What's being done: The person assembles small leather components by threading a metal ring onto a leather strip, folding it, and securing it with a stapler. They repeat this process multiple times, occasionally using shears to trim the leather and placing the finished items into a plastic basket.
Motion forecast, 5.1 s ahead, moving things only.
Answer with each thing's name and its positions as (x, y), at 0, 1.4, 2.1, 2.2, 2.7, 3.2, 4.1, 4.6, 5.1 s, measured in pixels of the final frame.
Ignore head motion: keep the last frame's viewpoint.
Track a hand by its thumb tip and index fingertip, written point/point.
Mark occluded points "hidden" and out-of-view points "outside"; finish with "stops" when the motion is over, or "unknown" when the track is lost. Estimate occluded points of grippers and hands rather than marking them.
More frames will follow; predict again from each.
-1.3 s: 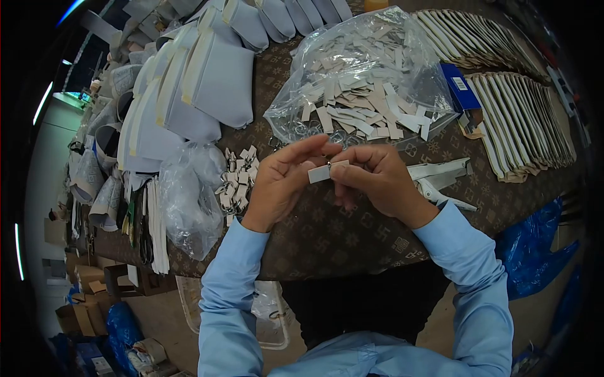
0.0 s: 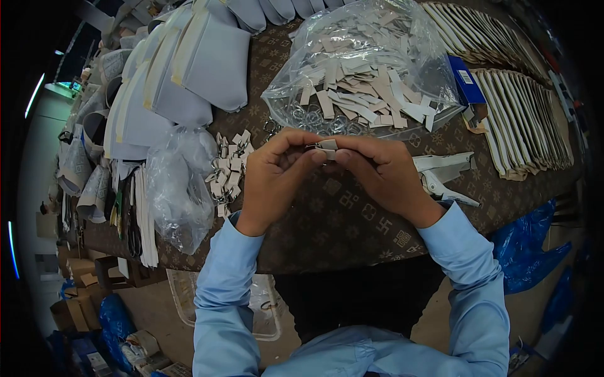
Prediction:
folded leather tab with metal ring: (326, 148) (368, 189) (372, 185) (372, 184) (369, 188) (366, 185) (360, 190) (348, 181) (343, 173)
metal plier stapler: (444, 175) (411, 176) (410, 174) (409, 174) (410, 175) (406, 177) (419, 173) stops
left hand: (320, 155)/(318, 139) (364, 194)/(365, 184) (368, 191)/(369, 181) (368, 191)/(369, 182) (366, 195)/(363, 185) (363, 190)/(359, 182) (359, 192)/(362, 184) (345, 185)/(355, 177) (341, 187)/(349, 168)
right hand: (341, 156)/(329, 141) (424, 204)/(450, 155) (422, 202)/(449, 160) (422, 200)/(449, 163) (419, 205)/(454, 179) (417, 206)/(452, 181) (433, 201)/(454, 158) (418, 118)/(422, 105) (409, 102)/(416, 100)

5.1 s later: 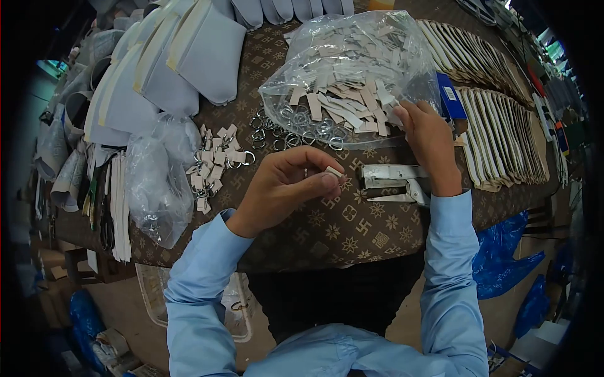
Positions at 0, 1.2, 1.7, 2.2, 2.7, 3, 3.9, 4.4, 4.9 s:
folded leather tab with metal ring: (333, 172) (334, 165) (334, 174) (338, 171) (338, 169) (337, 183) (337, 153) (343, 160) (332, 154)
left hand: (332, 185)/(339, 168) (323, 170)/(332, 158) (347, 168)/(342, 157) (364, 160)/(361, 151) (361, 144)/(357, 138) (348, 156)/(346, 151) (337, 166)/(341, 153) (339, 170)/(341, 157) (332, 160)/(339, 159)
right hand: (397, 112)/(403, 111) (392, 122)/(392, 110) (392, 125)/(396, 116) (385, 133)/(388, 129) (352, 175)/(343, 171) (361, 189)/(354, 186) (348, 157)/(351, 149) (351, 152)/(348, 147) (346, 158)/(342, 147)

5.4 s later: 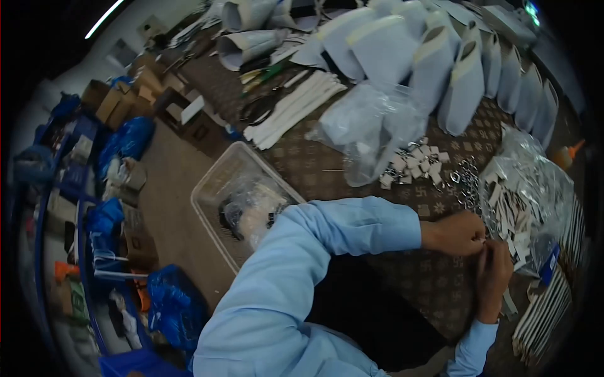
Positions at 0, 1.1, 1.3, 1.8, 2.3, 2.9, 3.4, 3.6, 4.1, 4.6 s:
folded leather tab with metal ring: (485, 241) hidden hidden (453, 303) (471, 278) (476, 276) (476, 273) (475, 268) stops
black-handled shears: (267, 100) (256, 85) (250, 102) (492, 305) (474, 344) (466, 322) (462, 318) (464, 319) (459, 318) (459, 316)
left hand: (480, 244)/(476, 241) (255, 100)/(251, 101) (244, 103)/(247, 109) (455, 310)/(465, 300) (472, 278)/(482, 273) (473, 282)/(486, 269) (471, 281)/(483, 261) (468, 275)/(481, 255) stops
right hand: (487, 247)/(489, 245) (449, 282)/(450, 277) (397, 275)/(397, 266) (468, 304)/(473, 294) (452, 350)/(477, 345) (447, 344)/(477, 341) (440, 339)/(471, 338) (443, 343)/(474, 340) (435, 340)/(466, 337) (432, 341)/(465, 336)

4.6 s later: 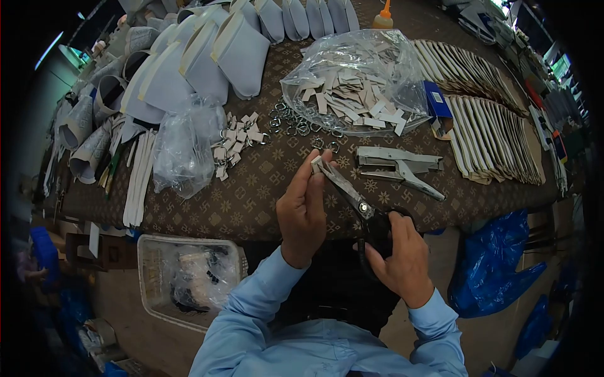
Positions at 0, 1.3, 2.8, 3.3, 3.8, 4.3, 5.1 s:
folded leather tab with metal ring: (317, 165) (310, 166) (278, 140) hidden hidden hidden (340, 146)
black-handled shears: (365, 208) (349, 212) (378, 274) (363, 253) (352, 240) (471, 199) (467, 182)
left hand: (314, 175)/(314, 150) (309, 176)/(312, 162) (276, 138)/(282, 141) (288, 146)/(288, 145) (284, 140)/(287, 143) (318, 136)/(318, 145) (338, 145)/(343, 148)
right hand: (367, 247)/(390, 215) (350, 245)/(374, 219) (379, 292)/(382, 273) (328, 232)/(333, 213) (349, 243)/(361, 214) (459, 226)/(471, 204) (398, 188)/(411, 145)

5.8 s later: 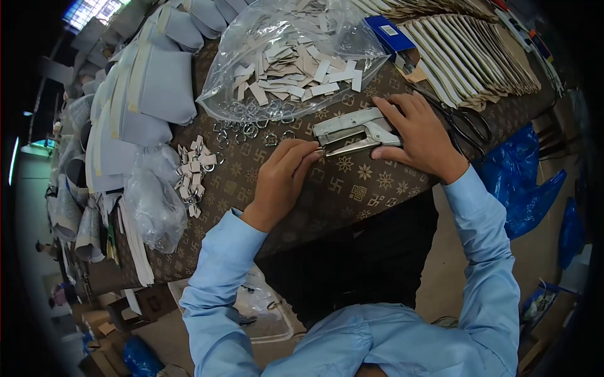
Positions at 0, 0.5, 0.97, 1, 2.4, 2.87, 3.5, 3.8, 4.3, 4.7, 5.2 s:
folded leather tab with metal ring: (320, 149) (322, 147) (324, 145) (324, 145) (317, 147) (280, 148) hidden hidden hidden hidden hidden
small beige leather strip: hidden hidden hidden hidden hidden hidden hidden (288, 86) (279, 102) (280, 109) (271, 93)
metal D-ring: (288, 136) (288, 136) (288, 136) (288, 136) (288, 136) (288, 136) (288, 136) (275, 127) (246, 108) (265, 114) (269, 94)
left hand: (316, 157)/(316, 148) (317, 154)/(319, 144) (320, 152)/(322, 142) (320, 151)/(322, 141) (311, 151)/(309, 131) (277, 150)/(287, 141) (245, 141)/(242, 132) (292, 140)/(290, 132) (237, 109)/(246, 103) (254, 115)/(263, 109) (256, 114)/(258, 98)
right hand: (375, 153)/(381, 99) (378, 153)/(385, 101) (378, 148)/(387, 99) (378, 148)/(387, 99) (374, 151)/(389, 103) (359, 122)/(367, 92) (325, 85)/(324, 79) (292, 75)/(289, 73) (281, 91)/(284, 95) (289, 96)/(297, 100) (287, 82)/(294, 87)

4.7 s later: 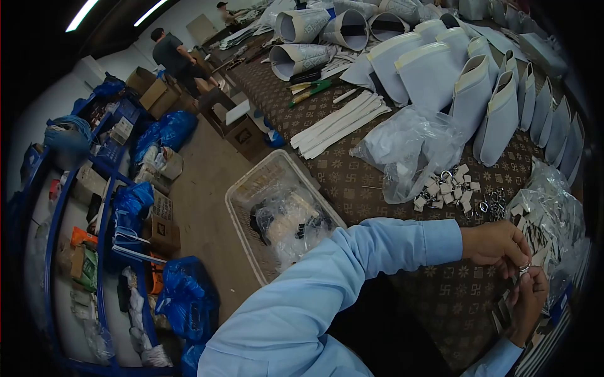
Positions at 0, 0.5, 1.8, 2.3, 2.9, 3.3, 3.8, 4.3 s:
small beige leather strip: (523, 271) (533, 262) (531, 269) (524, 265) (524, 263) (510, 285) (497, 306) (499, 302)
metal D-ring: (524, 269) (533, 261) (530, 272) (521, 257) (520, 258) (507, 279) (494, 301) (497, 299)
left hand: (523, 261)/(525, 263) (528, 269)/(533, 259) (520, 275)/(534, 262) (521, 267)/(528, 260) (520, 266)/(523, 260) (505, 288)/(511, 280) (493, 305)/(498, 304) (495, 303)/(502, 299)
right hand: (529, 272)/(525, 276) (538, 266)/(533, 269) (535, 275)/(529, 272) (522, 273)/(521, 263) (527, 273)/(527, 267) (519, 316)/(535, 306) (494, 343)/(525, 337) (495, 340)/(524, 336)

